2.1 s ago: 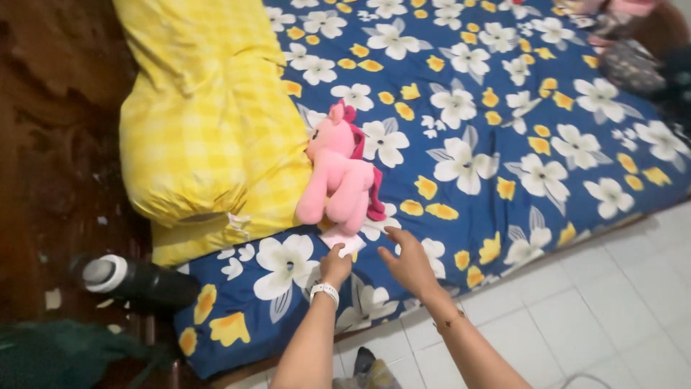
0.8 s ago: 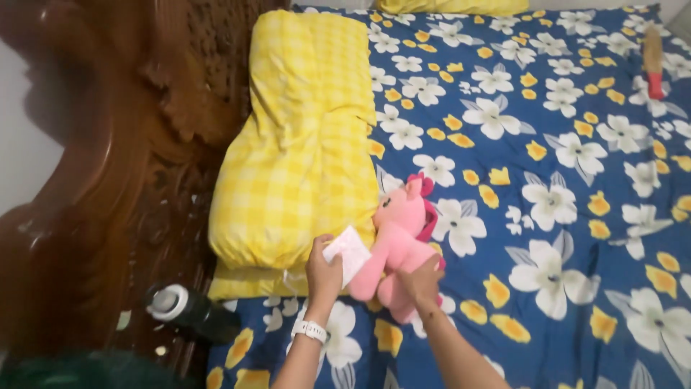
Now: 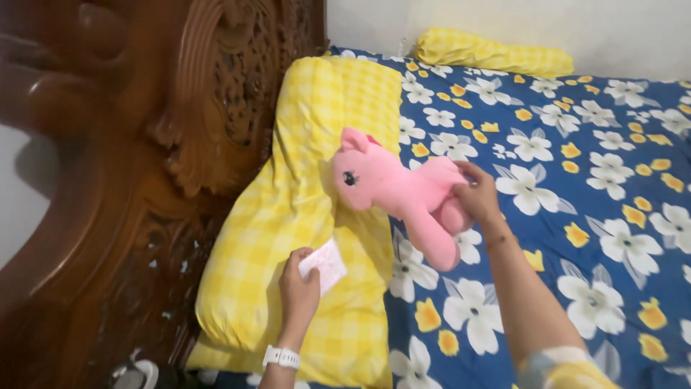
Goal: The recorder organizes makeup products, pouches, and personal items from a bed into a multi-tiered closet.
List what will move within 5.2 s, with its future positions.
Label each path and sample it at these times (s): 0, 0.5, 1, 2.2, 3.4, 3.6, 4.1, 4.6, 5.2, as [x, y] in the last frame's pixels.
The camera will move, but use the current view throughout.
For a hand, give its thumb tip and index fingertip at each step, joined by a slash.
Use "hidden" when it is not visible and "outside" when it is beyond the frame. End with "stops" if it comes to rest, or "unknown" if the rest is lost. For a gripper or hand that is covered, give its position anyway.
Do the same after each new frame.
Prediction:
pink pony plush toy: [405, 194] [364, 190] [360, 173] [372, 175] outside outside hidden hidden hidden
small pink and white packet: [324, 267] [316, 246] [322, 231] [310, 246] outside hidden hidden outside outside
left hand: [314, 270]/[309, 253] [312, 270]/[308, 254] [321, 260]/[319, 246] [299, 252]/[289, 241] outside outside outside outside outside
right hand: [457, 186]/[455, 163] [391, 181]/[386, 167] [354, 196]/[360, 168] [379, 203]/[397, 167] outside outside outside outside outside

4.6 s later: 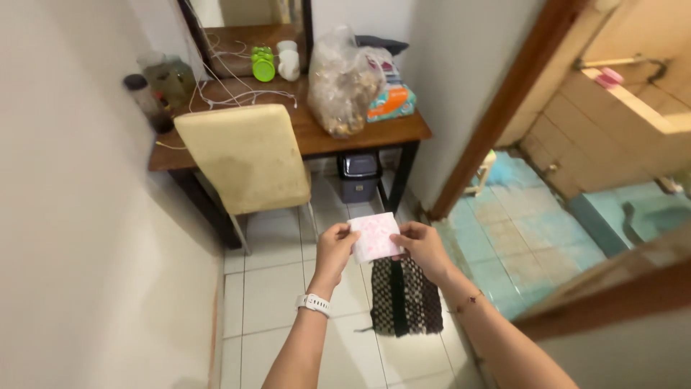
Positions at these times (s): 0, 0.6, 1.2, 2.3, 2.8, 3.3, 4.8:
small pink and white packet: [376, 237] [396, 105] [451, 81] [429, 56] outside outside hidden
left hand: [358, 233]/[357, 228] [390, 129]/[388, 124] [428, 89]/[430, 90] [439, 73]/[441, 73] [434, 78]/[437, 76] [447, 131]/[452, 134] outside
right hand: [393, 236]/[393, 236] [416, 133]/[416, 134] [483, 135]/[487, 136] [447, 116]/[450, 111] [441, 89]/[460, 81] [444, 146]/[467, 155] outside

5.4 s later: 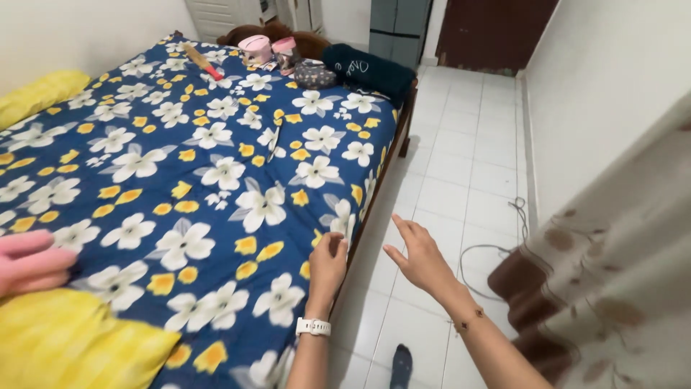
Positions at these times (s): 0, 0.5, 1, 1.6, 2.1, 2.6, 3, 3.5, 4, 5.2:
clear makeup pouch with pink trim: [285, 54] [285, 54] [285, 54] [285, 54] [285, 54] [285, 54] [285, 54] [285, 54] [285, 54] [257, 81]
left hand: [343, 240]/[340, 237] [379, 148]/[376, 149] [392, 87]/[390, 89] [397, 48]/[394, 49] [379, 21]/[376, 24] [355, 10]/[352, 14] [332, 8]/[329, 12] [310, 20]/[307, 23] [286, 32]/[283, 35] [257, 62]/[262, 68]
right hand: [385, 248]/[396, 213] [414, 155]/[420, 133] [417, 87]/[419, 70] [414, 42]/[415, 26] [401, 15]/[400, 5] [372, 4]/outside outside [317, 6]/[306, 0] [287, 23]/[278, 21] [236, 58]/[223, 57]

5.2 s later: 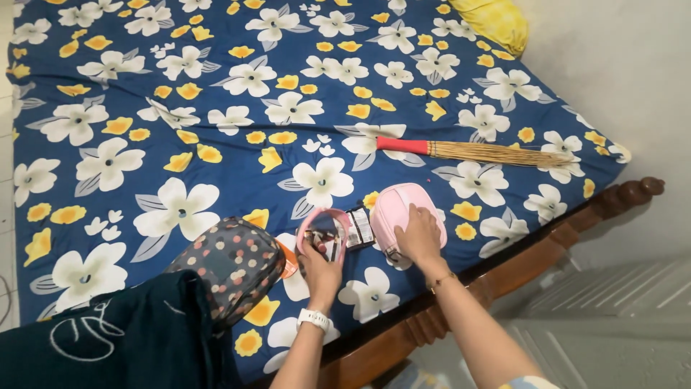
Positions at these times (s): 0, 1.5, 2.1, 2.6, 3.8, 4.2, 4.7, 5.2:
clear makeup pouch with pink trim: [324, 238] [235, 326] [244, 328] [253, 318] [272, 296] [287, 277] [302, 273] [335, 273]
orange cosmetic tube: [287, 259] [287, 259] [286, 258] [287, 247] hidden [289, 267] [306, 241] [328, 247]
left hand: [341, 249]/[303, 235] [214, 368]/[198, 318] [223, 370]/[197, 328] [238, 362]/[205, 324] [272, 325]/[243, 286] [287, 301]/[259, 265] [325, 312]/[276, 265] [318, 279]/[292, 241]
right hand: [396, 228]/[412, 204] [272, 269]/[278, 260] [265, 289]/[281, 259] [272, 265]/[288, 249] [284, 304]/[272, 303] [302, 276]/[290, 265] [298, 267]/[307, 256] [356, 249]/[353, 241]

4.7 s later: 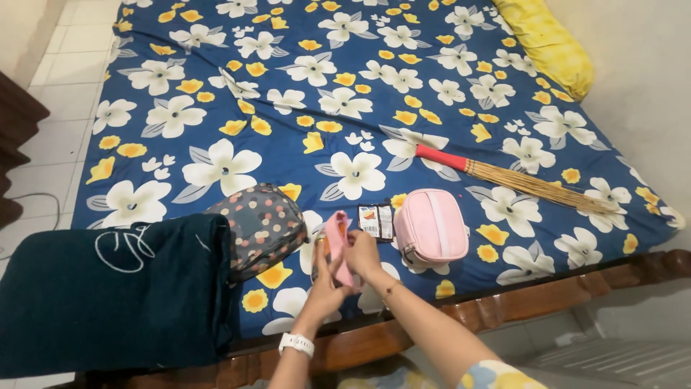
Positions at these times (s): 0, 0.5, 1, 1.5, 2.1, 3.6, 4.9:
clear makeup pouch with pink trim: [338, 252] [373, 255] outside outside outside outside outside
orange cosmetic tube: [342, 228] [366, 240] [528, 383] outside outside outside outside
left hand: [354, 289]/[319, 236] [361, 252]/[343, 215] [571, 355]/[565, 350] outside outside outside outside
right hand: [337, 244]/[345, 238] [397, 237]/[395, 230] outside/[592, 375] outside outside outside outside

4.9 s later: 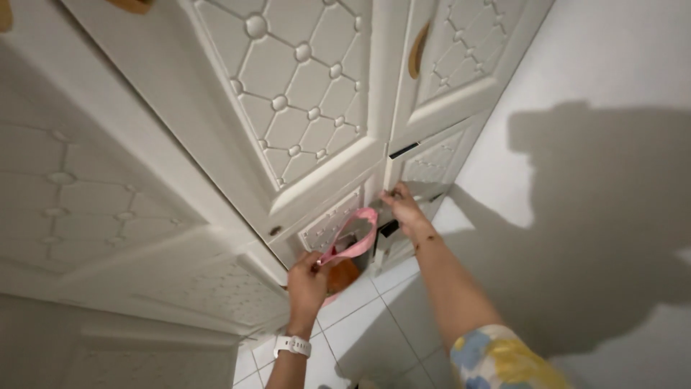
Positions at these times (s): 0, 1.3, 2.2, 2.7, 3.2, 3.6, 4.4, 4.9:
clear makeup pouch with pink trim: [348, 255] [401, 258] [407, 208] [401, 185] [388, 163] [379, 165] [370, 158] [373, 182]
orange cosmetic tube: [341, 276] [389, 278] [403, 234] [404, 211] hidden hidden hidden hidden
small white closet door: [432, 164] [489, 201] [528, 140] stops
left hand: [333, 261]/[326, 258] [375, 261]/[374, 254] [391, 224]/[390, 218] [391, 203]/[385, 197] [398, 192]/[391, 187] [387, 191]/[382, 194] [389, 201]/[385, 174] [393, 234]/[385, 199]
right hand: [380, 193]/[384, 189] [501, 242]/[513, 239] [427, 176]/[423, 171] [410, 149]/[401, 146] [388, 128]/[380, 123] [379, 144]/[378, 143] [381, 133]/[375, 133] [380, 175]/[382, 157]

